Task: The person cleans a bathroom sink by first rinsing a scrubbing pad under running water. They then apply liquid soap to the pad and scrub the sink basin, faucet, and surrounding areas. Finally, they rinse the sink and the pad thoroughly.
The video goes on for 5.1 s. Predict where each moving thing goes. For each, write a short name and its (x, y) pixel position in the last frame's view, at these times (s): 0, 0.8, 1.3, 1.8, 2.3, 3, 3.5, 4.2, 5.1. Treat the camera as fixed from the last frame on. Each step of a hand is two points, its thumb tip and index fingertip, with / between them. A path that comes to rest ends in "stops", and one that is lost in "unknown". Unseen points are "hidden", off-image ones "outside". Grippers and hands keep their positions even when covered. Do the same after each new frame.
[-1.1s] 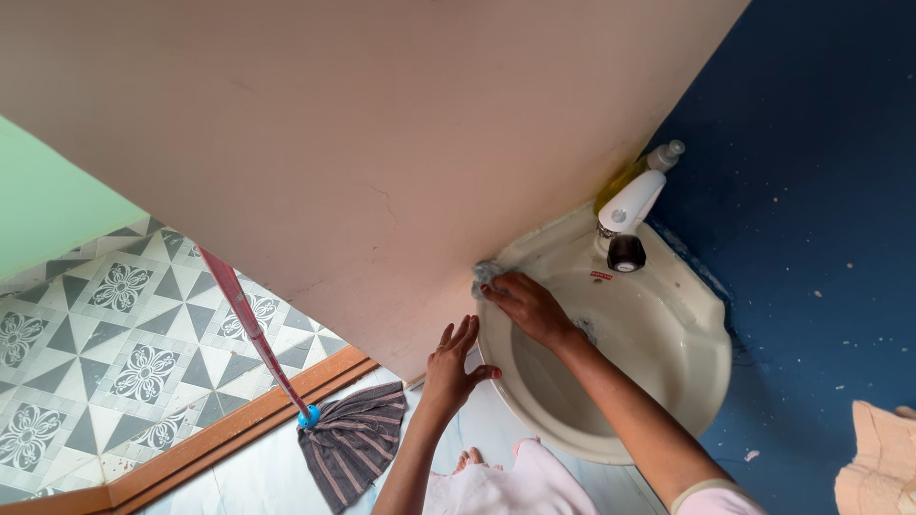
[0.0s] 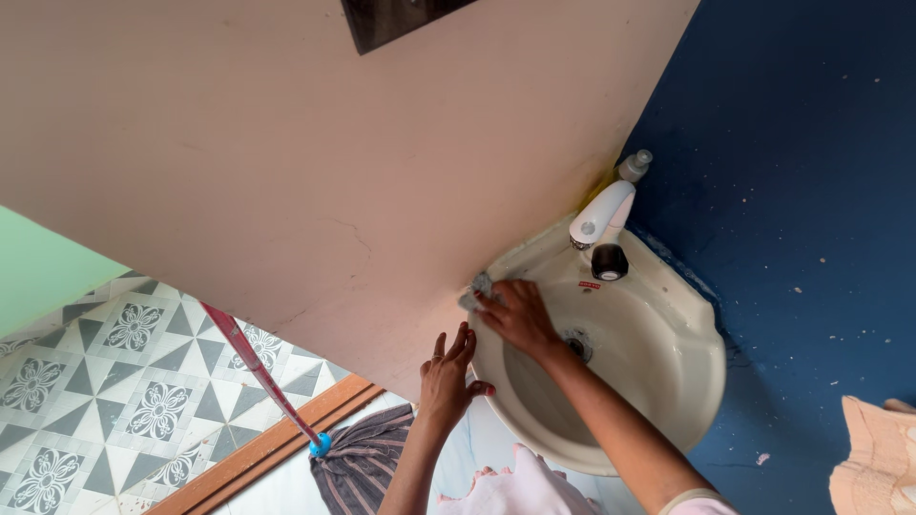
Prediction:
small grey-blue scrubbing pad: (477, 292) (515, 254) (499, 265) (488, 309) (485, 314) (481, 297) (488, 282) (476, 304) (488, 277)
right hand: (483, 307)/(480, 289) (514, 278)/(510, 257) (498, 294)/(490, 274) (500, 322)/(500, 310) (499, 327)/(492, 316) (497, 307)/(481, 293) (514, 297)/(487, 285) (495, 333)/(471, 314) (496, 307)/(486, 280)

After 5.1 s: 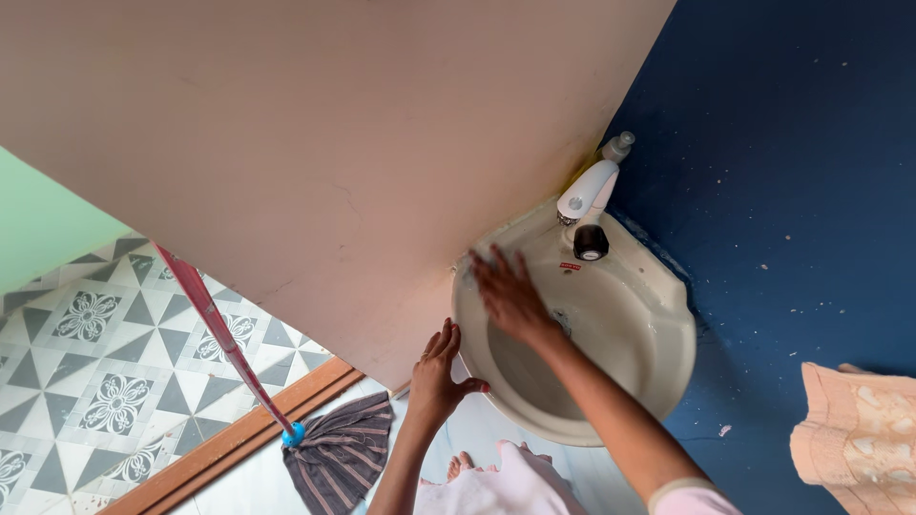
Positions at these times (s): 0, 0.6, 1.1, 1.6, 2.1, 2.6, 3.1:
small grey-blue scrubbing pad: (477, 266) (494, 248) (526, 232) (514, 233) (517, 259) (469, 318) (468, 309)
right hand: (484, 296)/(474, 269) (499, 267)/(503, 240) (525, 255)/(519, 226) (520, 263)/(515, 227) (518, 287)/(514, 255) (488, 348)/(466, 319) (473, 336)/(469, 305)

